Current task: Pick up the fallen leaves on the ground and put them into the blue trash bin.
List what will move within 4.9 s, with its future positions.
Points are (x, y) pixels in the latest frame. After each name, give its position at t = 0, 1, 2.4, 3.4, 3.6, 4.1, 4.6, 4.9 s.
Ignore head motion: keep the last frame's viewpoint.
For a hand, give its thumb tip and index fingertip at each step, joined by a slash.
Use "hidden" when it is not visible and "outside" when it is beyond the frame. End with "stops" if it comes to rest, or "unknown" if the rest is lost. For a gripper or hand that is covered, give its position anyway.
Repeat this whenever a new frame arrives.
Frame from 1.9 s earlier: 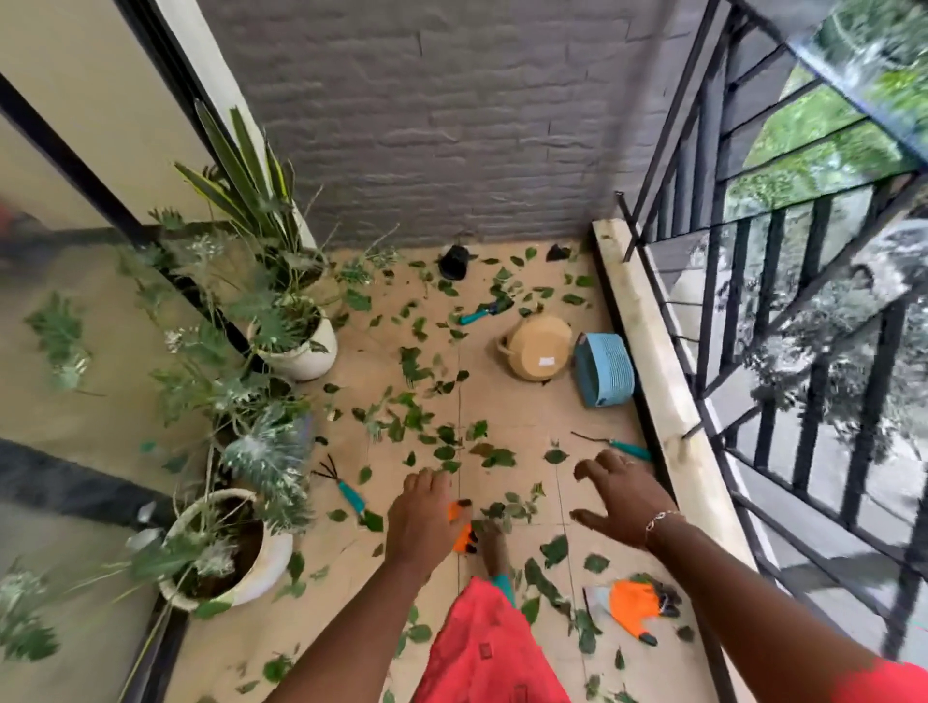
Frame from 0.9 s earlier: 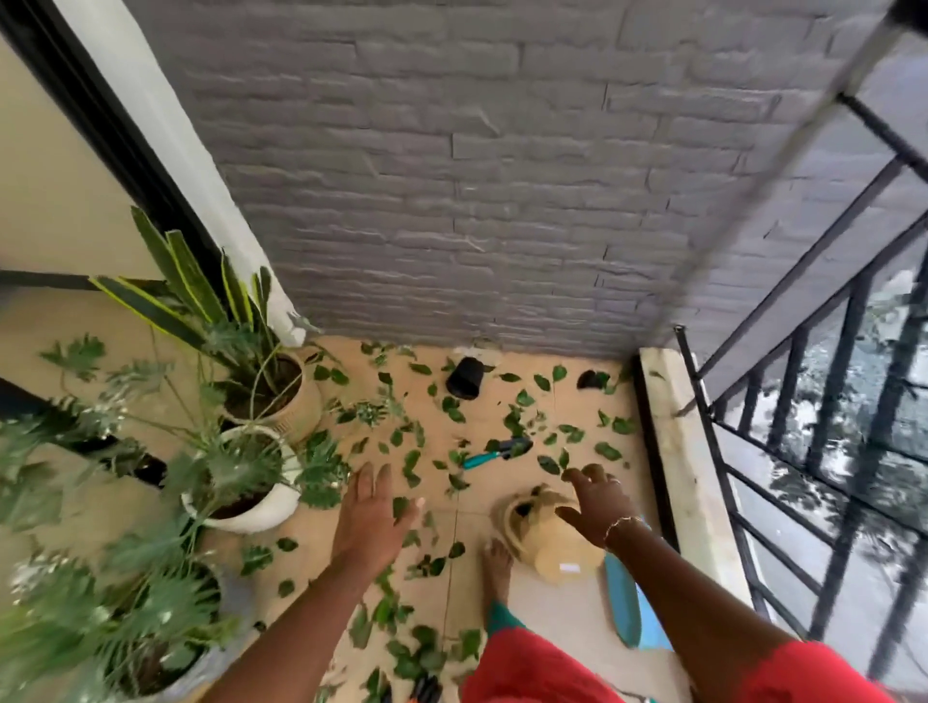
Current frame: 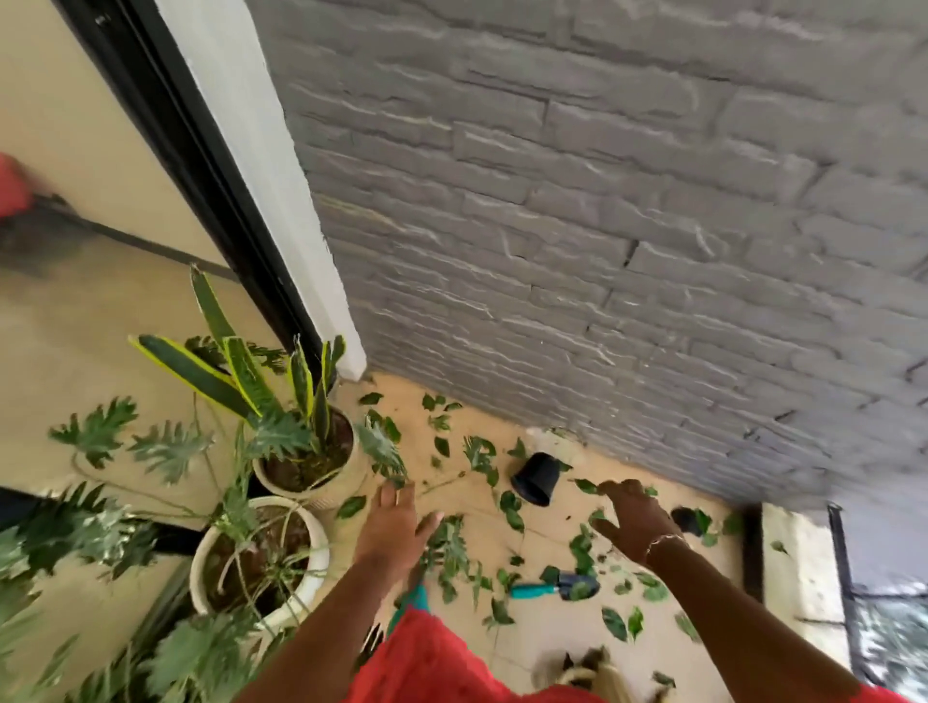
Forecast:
bunch of green leaves: hidden (473, 424) (474, 445) (496, 440) (494, 442) (494, 437) (494, 447) (481, 443)
left hand: (436, 503)/(408, 470) (462, 431)/(459, 430) (468, 447)/(464, 436) (495, 441)/(502, 436) (494, 443)/(500, 438) (502, 430)/(502, 435) (496, 444)/(501, 441) (483, 439)/(486, 438)
right hand: (590, 518)/(595, 485) (499, 429)/(497, 421) (509, 459)/(510, 439) (557, 437)/(568, 438) (559, 432)/(570, 440) (509, 440)/(507, 438) (554, 464)/(562, 451) (542, 454)/(537, 448)

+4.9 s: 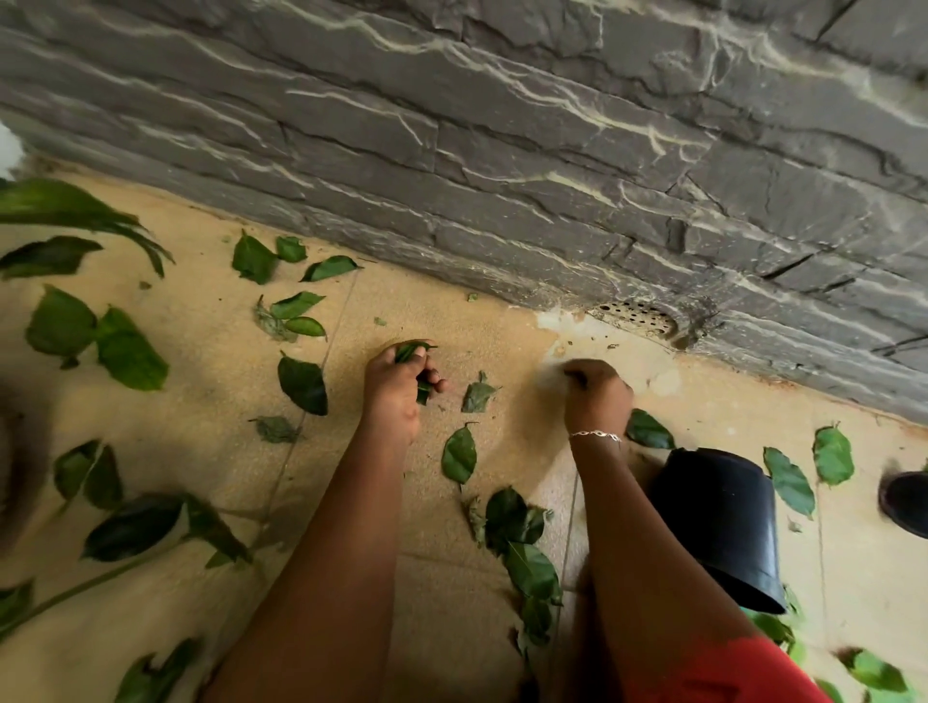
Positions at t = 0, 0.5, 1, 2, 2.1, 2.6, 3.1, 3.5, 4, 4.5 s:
bunch of green leaves: (416, 368) (385, 370) (409, 378) (204, 453) (218, 461) (290, 463) (317, 450) (308, 456) (243, 432) (102, 479)
left hand: (421, 354)/(430, 351) (402, 366)/(396, 352) (389, 332)/(417, 346) (233, 426)/(245, 433) (234, 427)/(250, 443) (303, 685)/(283, 656) (373, 397)/(333, 438) (359, 432)/(330, 454) (264, 348)/(284, 412) (263, 641)/(253, 643)
right hand: (582, 380)/(566, 364) (460, 448)/(440, 426) (406, 378)/(395, 350) (376, 429)/(359, 427) (337, 425)/(320, 425) (310, 469)/(296, 473) (559, 593)/(470, 529) (475, 512)/(473, 519) (276, 422)/(257, 419) (158, 477)/(138, 447)

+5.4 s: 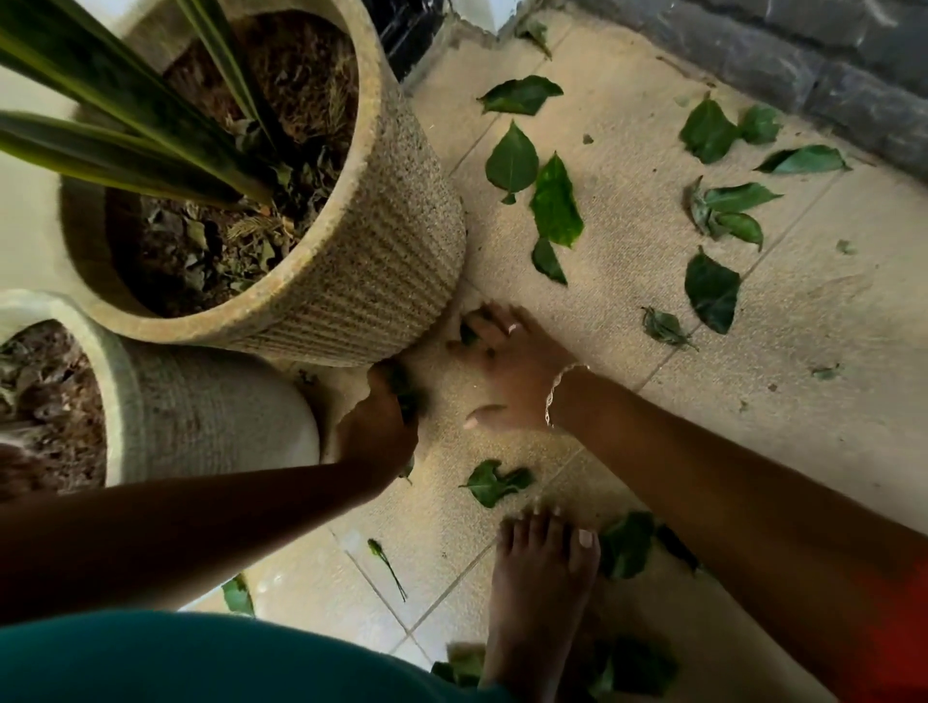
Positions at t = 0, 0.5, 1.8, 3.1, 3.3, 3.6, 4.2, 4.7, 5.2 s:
bunch of green leaves: (403, 394) (421, 399) (587, 296) (620, 261) (611, 265) (614, 268) (603, 275) (594, 274) (602, 277)
left hand: (418, 406)/(384, 367) (479, 459)/(483, 479) (597, 239)/(589, 256) (624, 173)/(635, 210) (620, 183)/(621, 220) (626, 190)/(630, 226) (632, 196)/(645, 230) (636, 221)/(633, 235) (644, 227)/(645, 244)
right hand: (465, 422)/(443, 338) (529, 435)/(529, 440) (688, 342)/(674, 320) (652, 228)/(662, 187) (702, 234)/(681, 118) (722, 202)/(696, 188) (634, 255)/(624, 241) (765, 242)/(749, 238) (633, 277)/(644, 252)

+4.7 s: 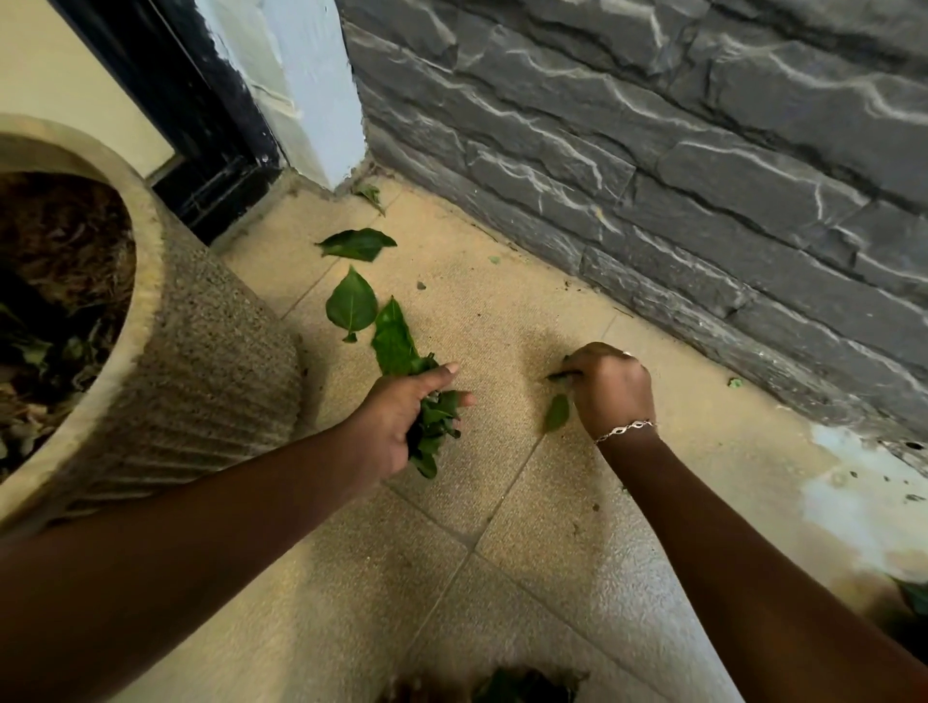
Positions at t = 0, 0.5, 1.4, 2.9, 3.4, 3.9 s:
bunch of green leaves: (432, 417) (439, 422) (456, 421) (531, 443) (515, 412) (513, 408)
left hand: (464, 368)/(463, 379) (470, 375)/(473, 389) (431, 360)/(448, 372) (460, 390)/(457, 386) (446, 387)/(398, 300) (409, 381)/(418, 375)
right hand: (571, 376)/(559, 372) (466, 419)/(473, 397) (468, 401)/(464, 372) (517, 383)/(494, 389) (500, 346)/(505, 374) (497, 346)/(512, 378)

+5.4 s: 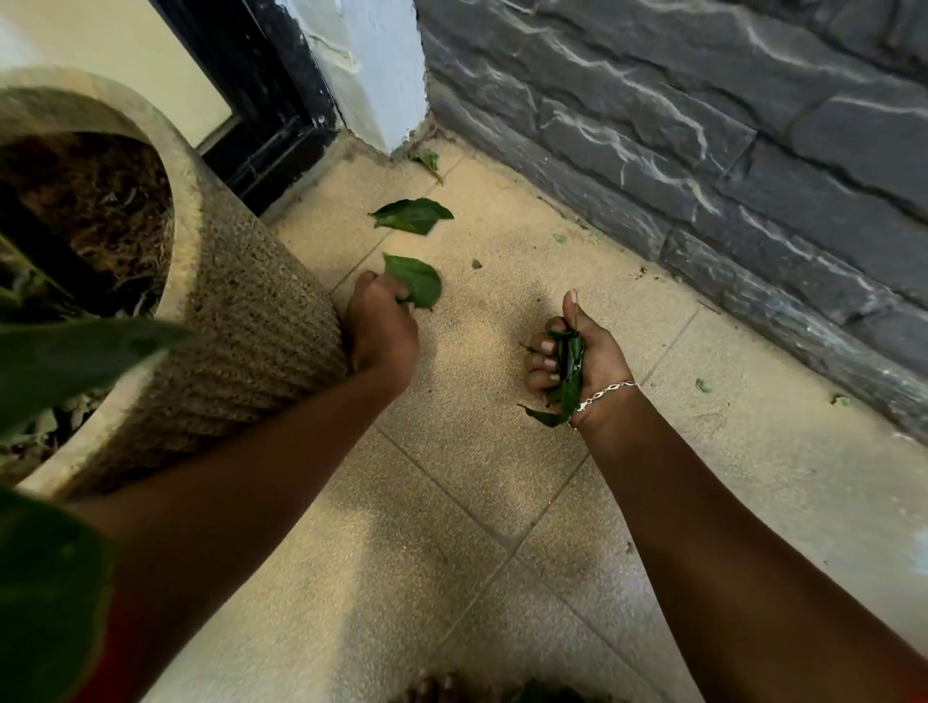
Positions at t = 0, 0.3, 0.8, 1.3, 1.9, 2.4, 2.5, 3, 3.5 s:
bunch of green leaves: (567, 373) (567, 374) (566, 377) (567, 382) (564, 381) (587, 408) (585, 422) (596, 424) (585, 425)
left hand: (396, 301)/(402, 292) (408, 286)/(416, 286) (409, 217)/(408, 202) (419, 201)/(409, 185) (440, 179)/(428, 152) (407, 342)/(386, 302) (413, 336)/(398, 311) (493, 360)/(491, 350) (568, 397)/(573, 399)
right hand: (568, 290)/(562, 332) (571, 291)/(563, 333) (570, 293)/(562, 336) (569, 293)/(563, 336) (567, 293)/(560, 338) (602, 325)/(579, 363) (601, 334)/(580, 375) (592, 328)/(590, 381) (577, 351)/(586, 395)

